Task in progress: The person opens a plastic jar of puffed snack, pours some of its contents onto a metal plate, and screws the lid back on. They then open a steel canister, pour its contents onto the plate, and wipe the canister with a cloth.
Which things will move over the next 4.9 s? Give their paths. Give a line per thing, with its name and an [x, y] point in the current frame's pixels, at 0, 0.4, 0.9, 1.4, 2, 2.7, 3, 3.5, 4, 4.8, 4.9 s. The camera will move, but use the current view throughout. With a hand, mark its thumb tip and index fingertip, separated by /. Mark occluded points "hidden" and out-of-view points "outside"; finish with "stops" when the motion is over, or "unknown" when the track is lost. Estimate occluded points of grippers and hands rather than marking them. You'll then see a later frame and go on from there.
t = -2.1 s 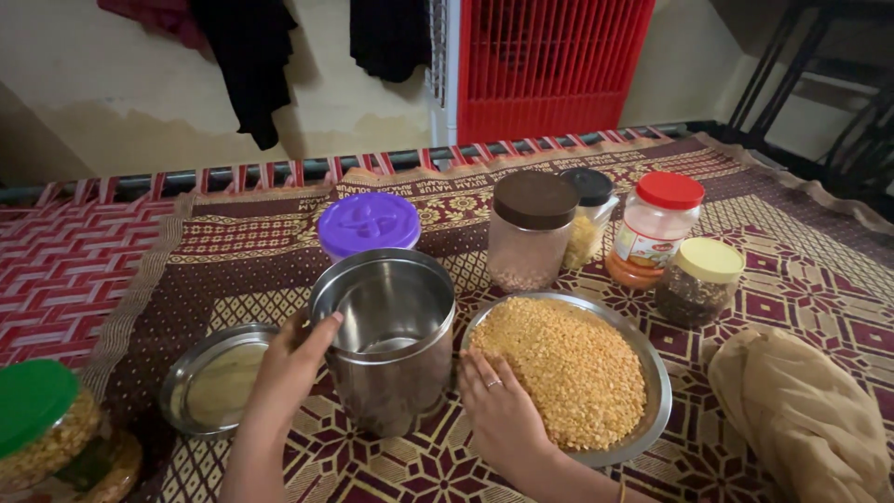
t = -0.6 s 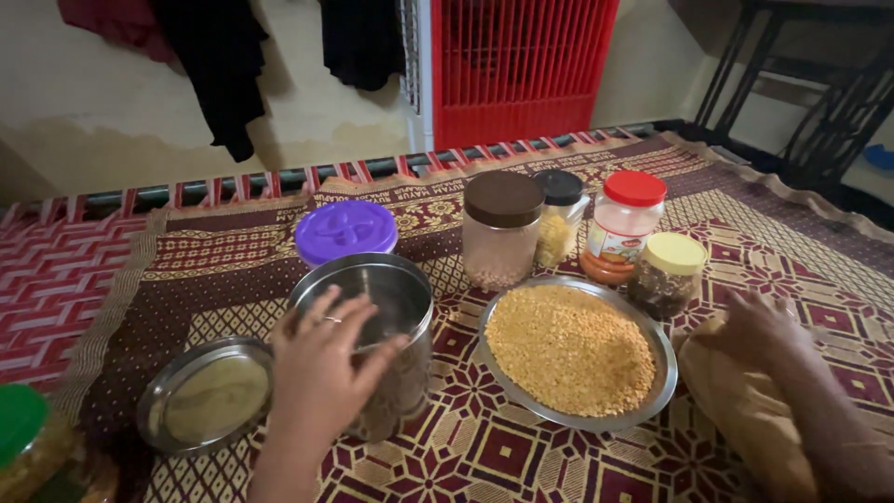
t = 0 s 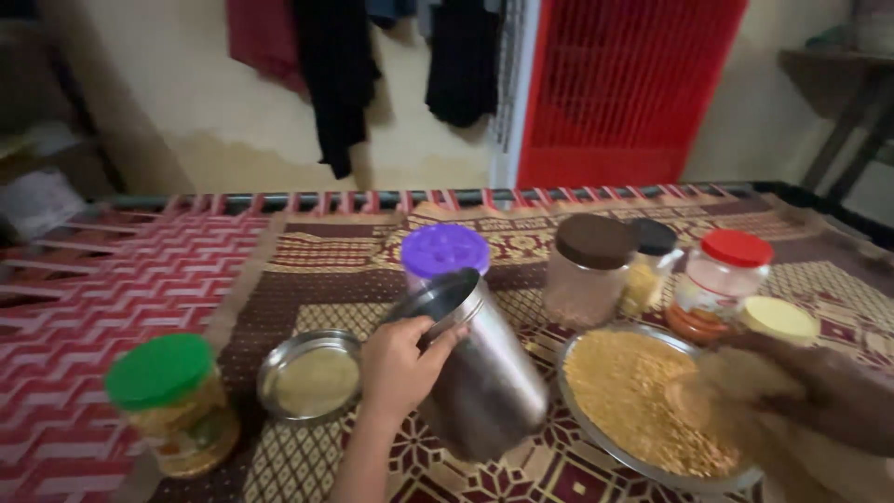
steel canister: [468, 366] [493, 387] [472, 368] [479, 407] [469, 425] [473, 425] [472, 404] [462, 428] [457, 415] stops
beige cloth: [761, 412] [591, 323] [476, 402] [556, 400] [513, 404] [530, 399] [545, 402] [521, 396] [500, 389] [481, 399] [483, 397]
left hand: [462, 332]/[434, 344] [442, 330]/[440, 346] [406, 320]/[425, 339] [419, 326]/[427, 359] [421, 327]/[427, 368] [415, 332]/[418, 372] [405, 318]/[418, 347] [420, 321]/[433, 350] [392, 325]/[401, 359] [413, 313]/[429, 334] [414, 311]/[432, 337]
right hand: [759, 401]/[731, 337] [577, 258]/[617, 207] [436, 409]/[429, 359] [517, 325]/[507, 300] [478, 356]/[471, 316] [493, 339]/[487, 303] [503, 331]/[498, 302] [498, 340]/[489, 303] [477, 361]/[467, 322] [460, 391]/[442, 340] [465, 375]/[450, 327]

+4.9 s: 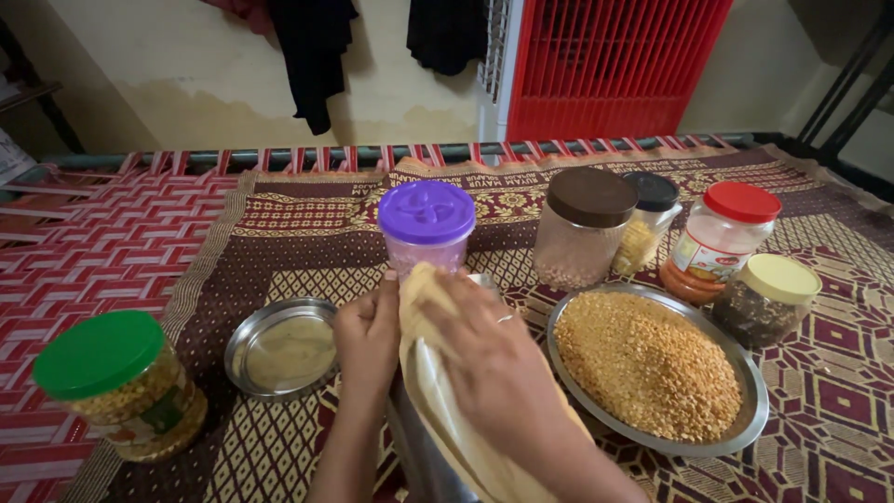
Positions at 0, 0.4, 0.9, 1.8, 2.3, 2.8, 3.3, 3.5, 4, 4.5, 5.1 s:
steel canister: [440, 391] [453, 380] [436, 365] [480, 412] [466, 375] [484, 392] [474, 397] [475, 394] [479, 397] [443, 342] [413, 299]
beige cloth: [461, 384] [536, 371] [556, 347] [603, 397] [547, 431] [582, 460] [570, 392] [578, 407] [573, 407] [503, 435] [440, 347]
left hand: [389, 280]/[410, 307] [369, 290]/[373, 333] [420, 329]/[397, 340] [493, 337]/[515, 301] [465, 305]/[486, 270] [485, 319]/[507, 275] [530, 347]/[543, 293] [517, 338]/[534, 286] [518, 342]/[533, 290] [393, 288]/[410, 262] [350, 353]/[337, 347]
right hand: [444, 352]/[427, 299] [521, 289]/[512, 264] [558, 270]/[559, 250] [507, 370]/[510, 359] [465, 334]/[458, 312] [486, 409]/[482, 399] [511, 415]/[503, 404] [501, 403]/[493, 393] [520, 389]/[511, 377] [473, 439]/[436, 374] [442, 352]/[401, 313]

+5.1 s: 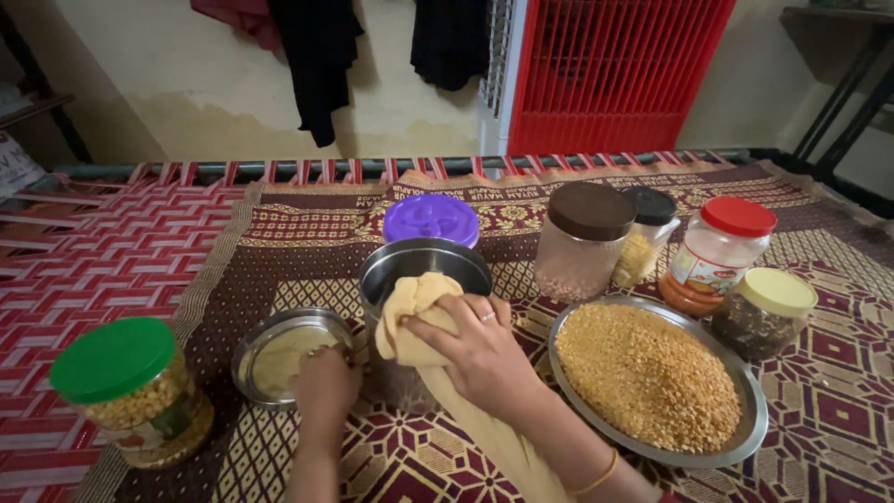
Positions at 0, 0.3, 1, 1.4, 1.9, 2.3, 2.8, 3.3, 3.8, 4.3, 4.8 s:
round steel lid: [291, 358] [287, 342] [424, 298] [479, 351] [520, 340] [503, 328] [532, 356] [505, 323] [492, 327] [528, 315] [418, 301]
beige cloth: [444, 356] [466, 353] [409, 376] [502, 347] [477, 354] [598, 361] [633, 383] [509, 376] [549, 379] [548, 402] outside
left hand: [354, 362]/[341, 357] [325, 323]/[312, 332] [332, 288]/[356, 270] [412, 298]/[431, 285] [415, 292]/[445, 288] [375, 289]/[425, 293] [441, 290]/[470, 297] [424, 291]/[435, 259] [439, 298]/[438, 259] [509, 319]/[503, 282] [308, 277]/[306, 242]
right hand: [445, 361]/[407, 323] [469, 372]/[454, 345] [422, 432]/[383, 394] [482, 346]/[486, 286] [446, 392]/[442, 331] [608, 269]/[593, 257] [646, 305]/[658, 257] [544, 401]/[489, 356] [528, 338]/[518, 306] [514, 342]/[503, 315] [827, 262]/[848, 240]

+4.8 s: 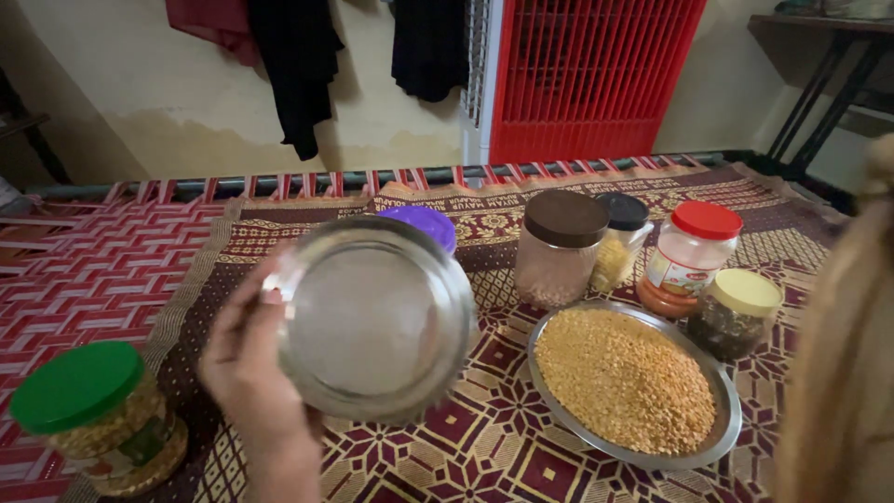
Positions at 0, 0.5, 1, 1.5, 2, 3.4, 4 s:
round steel lid: [374, 319] [249, 374] [270, 385] [266, 380] [259, 374] stops
beige cloth: [845, 363] [796, 415] [792, 401] stops
left hand: [272, 297]/[270, 262] [172, 332]/[176, 316] [214, 347]/[218, 332] [236, 353]/[234, 343] [268, 326]/[246, 312] [367, 305]/[351, 287] [354, 314]/[347, 294]
right hand: [786, 264]/[804, 242] [812, 312]/[827, 303] [553, 244]/[548, 235] [502, 296]/[492, 285] [494, 331]/[492, 305] [547, 304]/[547, 312] [513, 330]/[513, 334]

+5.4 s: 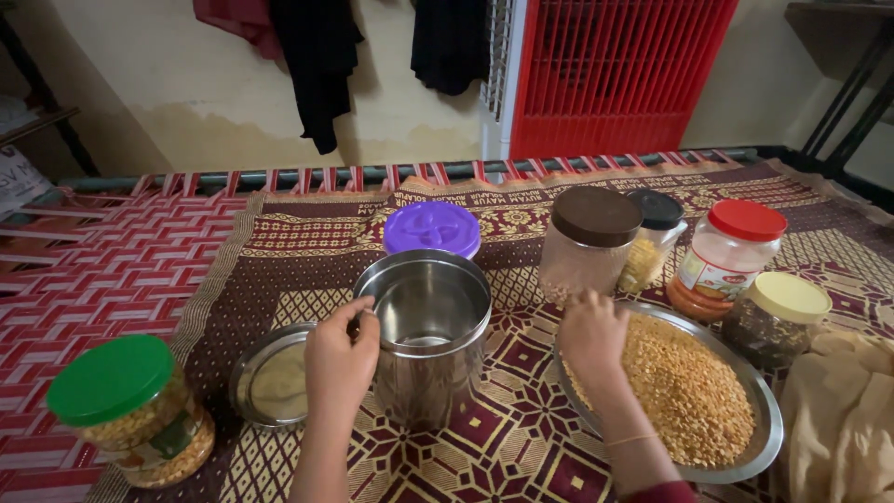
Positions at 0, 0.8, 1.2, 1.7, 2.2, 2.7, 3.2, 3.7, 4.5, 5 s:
steel plate of yellow lentils: [669, 391] [669, 391] [669, 391] [669, 391] [669, 391] [669, 391] [669, 391] [669, 387] [627, 429] [587, 457]
right hand: [575, 309]/[576, 292] [594, 311]/[591, 294] [578, 303]/[598, 288] [547, 314]/[574, 301] [578, 315]/[605, 311] [592, 307]/[607, 331] [556, 354]/[550, 355] [600, 434]/[601, 435] [541, 482]/[549, 472] outside/[494, 496]

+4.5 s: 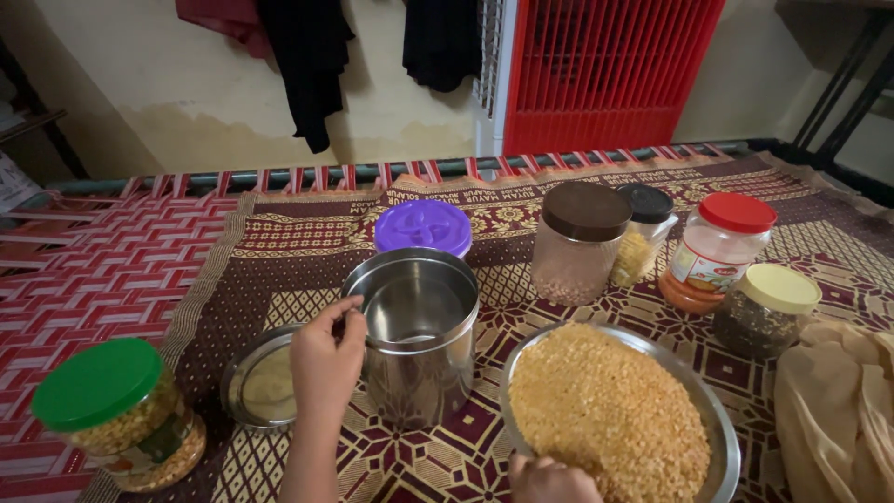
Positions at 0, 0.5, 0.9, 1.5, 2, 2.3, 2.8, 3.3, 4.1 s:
steel plate of yellow lentils: [619, 422] [579, 450] [576, 439] stops
left hand: [357, 315]/[360, 299] [350, 317]/[353, 302] [337, 318]/[344, 302] [344, 315]/[351, 300] stops
right hand: [535, 476]/[542, 466] [481, 502]/[487, 491] [509, 356]/[512, 360] [549, 344]/[519, 353] [604, 374]/[566, 390] [597, 324]/[593, 316] [601, 292]/[571, 268] [620, 298]/[598, 273] [585, 309]/[568, 306]

